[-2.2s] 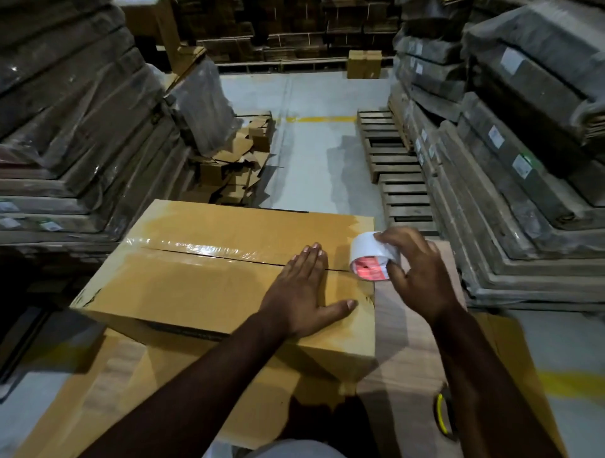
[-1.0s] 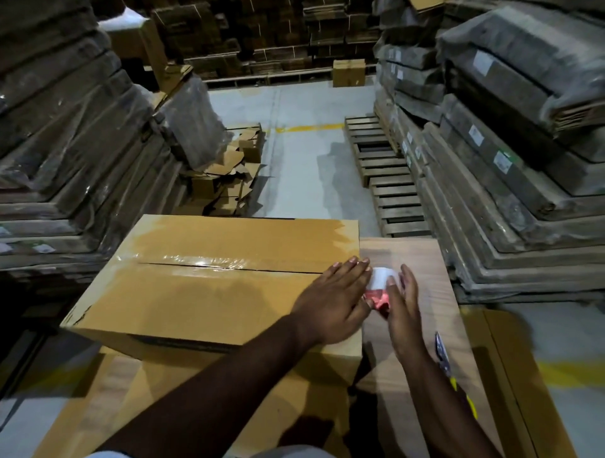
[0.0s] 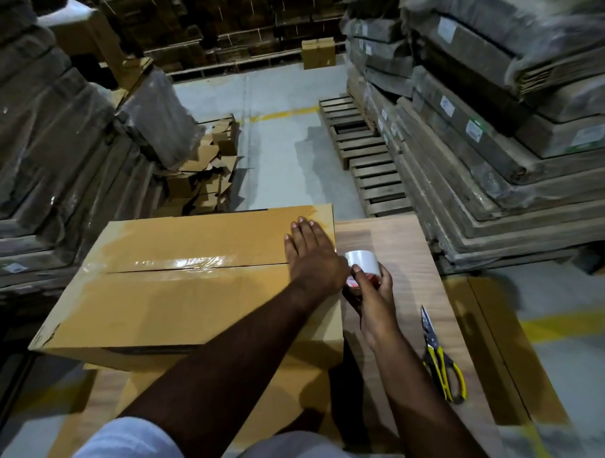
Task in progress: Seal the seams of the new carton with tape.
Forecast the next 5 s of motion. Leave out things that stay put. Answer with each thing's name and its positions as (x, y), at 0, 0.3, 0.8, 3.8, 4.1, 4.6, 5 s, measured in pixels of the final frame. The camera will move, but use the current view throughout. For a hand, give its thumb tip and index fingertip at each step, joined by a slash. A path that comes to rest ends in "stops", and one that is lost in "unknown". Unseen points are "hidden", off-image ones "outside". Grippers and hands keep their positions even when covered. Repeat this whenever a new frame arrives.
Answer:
roll of clear packing tape: (361, 269) (363, 272) (363, 270) (372, 272) (371, 271) (372, 267) (381, 253)
yellow and black scissors: (438, 357) (438, 357) (438, 357) (362, 316) (363, 307) (358, 311) (409, 346)
left hand: (340, 257)/(308, 222) (347, 257)/(309, 220) (324, 247)/(313, 222) (366, 263)/(370, 261) (366, 264)/(371, 261) (370, 263)/(374, 260) (376, 246)/(383, 246)
right hand: (354, 270)/(370, 262) (341, 270)/(370, 263) (328, 265)/(339, 248) (354, 304)/(340, 316) (356, 294)/(342, 305) (344, 319)/(358, 329) (395, 358)/(417, 373)

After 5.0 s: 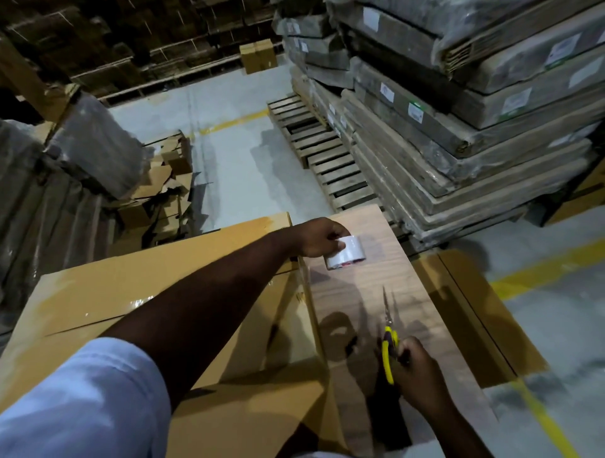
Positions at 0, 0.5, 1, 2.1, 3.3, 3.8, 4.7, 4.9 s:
roll of clear packing tape: (344, 252) (349, 253) (377, 300) (381, 285) (271, 284) (274, 303) (282, 272) (282, 269)
yellow and black scissors: (389, 340) (385, 322) (385, 331) stops
left hand: (339, 245)/(347, 244) (346, 246)/(353, 239) (299, 234)/(299, 215) (316, 244)/(301, 226) (257, 251)/(251, 258) (247, 189)/(240, 195) (277, 195)/(271, 198) (281, 201)/(276, 205)
right hand: (379, 355)/(402, 364) (373, 337)/(376, 325) (385, 300)/(377, 275) (382, 294)/(393, 280) (255, 311)/(278, 286) (277, 292)/(270, 307) (282, 269)/(278, 271) (282, 267)/(277, 268)

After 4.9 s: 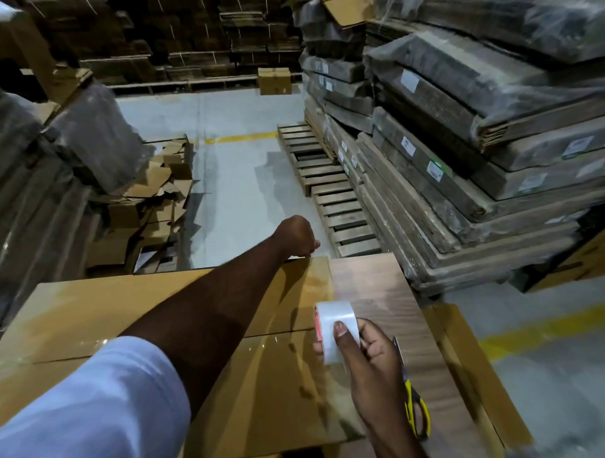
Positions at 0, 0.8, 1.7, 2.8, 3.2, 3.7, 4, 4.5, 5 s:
roll of clear packing tape: (337, 331) (337, 330) (351, 444) outside outside (357, 454) (359, 454) (354, 454) (351, 449)
left hand: (318, 243)/(311, 247) (307, 237)/(307, 235) (324, 255)/(316, 268) (344, 408)/(357, 355) (352, 380)/(354, 326) (342, 270)/(328, 267) (343, 260)/(326, 247) (324, 247)/(313, 247) (370, 336)/(361, 292)
right hand: (339, 329)/(329, 328) (343, 331)/(332, 339) (362, 414)/(358, 445) outside (359, 437)/outside (366, 430)/(363, 457) (372, 444)/outside (361, 436)/(353, 446) (359, 427)/(352, 440)

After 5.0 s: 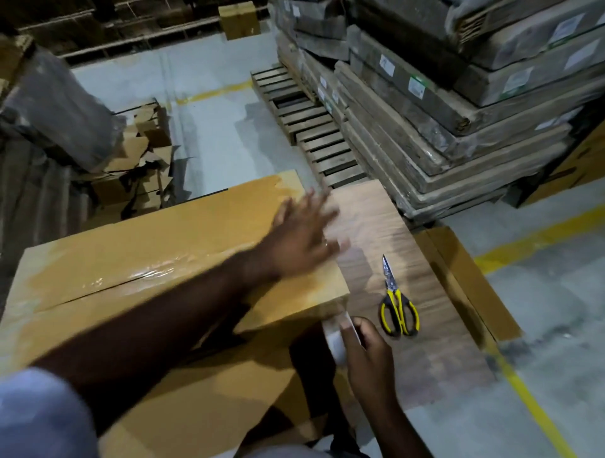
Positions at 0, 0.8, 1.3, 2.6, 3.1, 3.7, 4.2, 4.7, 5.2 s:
roll of clear packing tape: (339, 338) (341, 345) (341, 345) (344, 359) (344, 363) (343, 362) (345, 363) stops
yellow and black scissors: (395, 299) (395, 299) (395, 299) (384, 316) (418, 341) (428, 325) (395, 313) (385, 307) (383, 308)
left hand: (345, 240)/(336, 206) (342, 301)/(330, 244) (321, 313)/(306, 260) (330, 324)/(338, 326) (334, 326)/(337, 329) (335, 329)/(340, 329) stops
right hand: (345, 321)/(342, 334) (357, 311)/(360, 294) (329, 303)/(324, 273) (395, 332)/(403, 335) (441, 376)/(430, 348) (444, 349)/(439, 327) (416, 335)/(406, 311) (409, 319)/(401, 304) (401, 324)/(404, 306)

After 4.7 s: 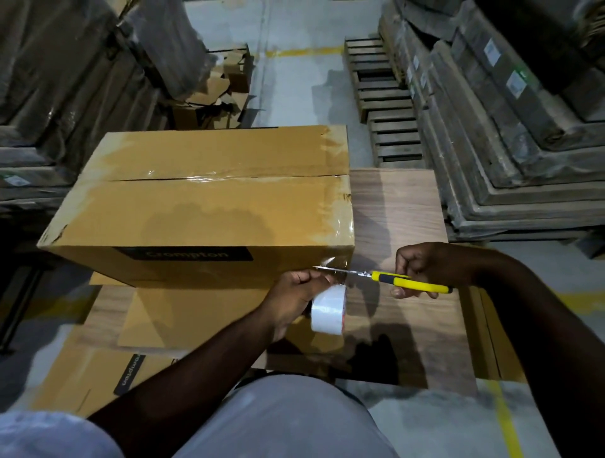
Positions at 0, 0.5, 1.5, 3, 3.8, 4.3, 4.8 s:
roll of clear packing tape: (328, 309) (329, 311) (321, 319) (311, 301) (267, 284) (100, 191) outside
yellow and black scissors: (388, 278) (386, 279) (376, 288) (401, 300) stops
left hand: (330, 278)/(335, 284) (329, 278)/(335, 283) (325, 286)/(328, 294) (302, 290)/(311, 287) (255, 246)/(270, 243) (83, 155)/(104, 157) (14, 147)/(29, 152)
right hand: (404, 289)/(404, 279) (396, 296)/(406, 281) (376, 308)/(393, 289) (326, 260)/(338, 221) (295, 251)/(282, 246) (100, 220)/(128, 215) outside/(11, 189)

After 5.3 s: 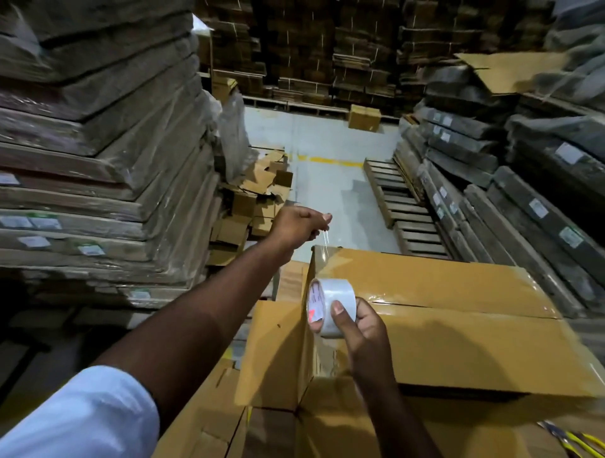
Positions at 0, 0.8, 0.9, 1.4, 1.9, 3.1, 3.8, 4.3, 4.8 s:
roll of clear packing tape: (331, 308) (335, 309) (335, 308) (337, 303) (335, 304) (325, 418) (322, 413) (325, 413) (322, 418)
left hand: (329, 217)/(326, 225) (322, 230)/(316, 236) (321, 235)/(316, 240) (321, 250)/(317, 258) (329, 244)/(333, 246) (325, 251)/(331, 247) (333, 347)/(317, 306) (352, 272)/(336, 246) (338, 381)/(347, 332)
right hand: (336, 302)/(327, 298) (338, 297)/(328, 299) (339, 297)/(329, 297) (341, 300)/(333, 306) (339, 295)/(329, 310) (330, 394)/(322, 413) (330, 378)/(324, 404) (333, 395)/(320, 428) (328, 394)/(318, 418)

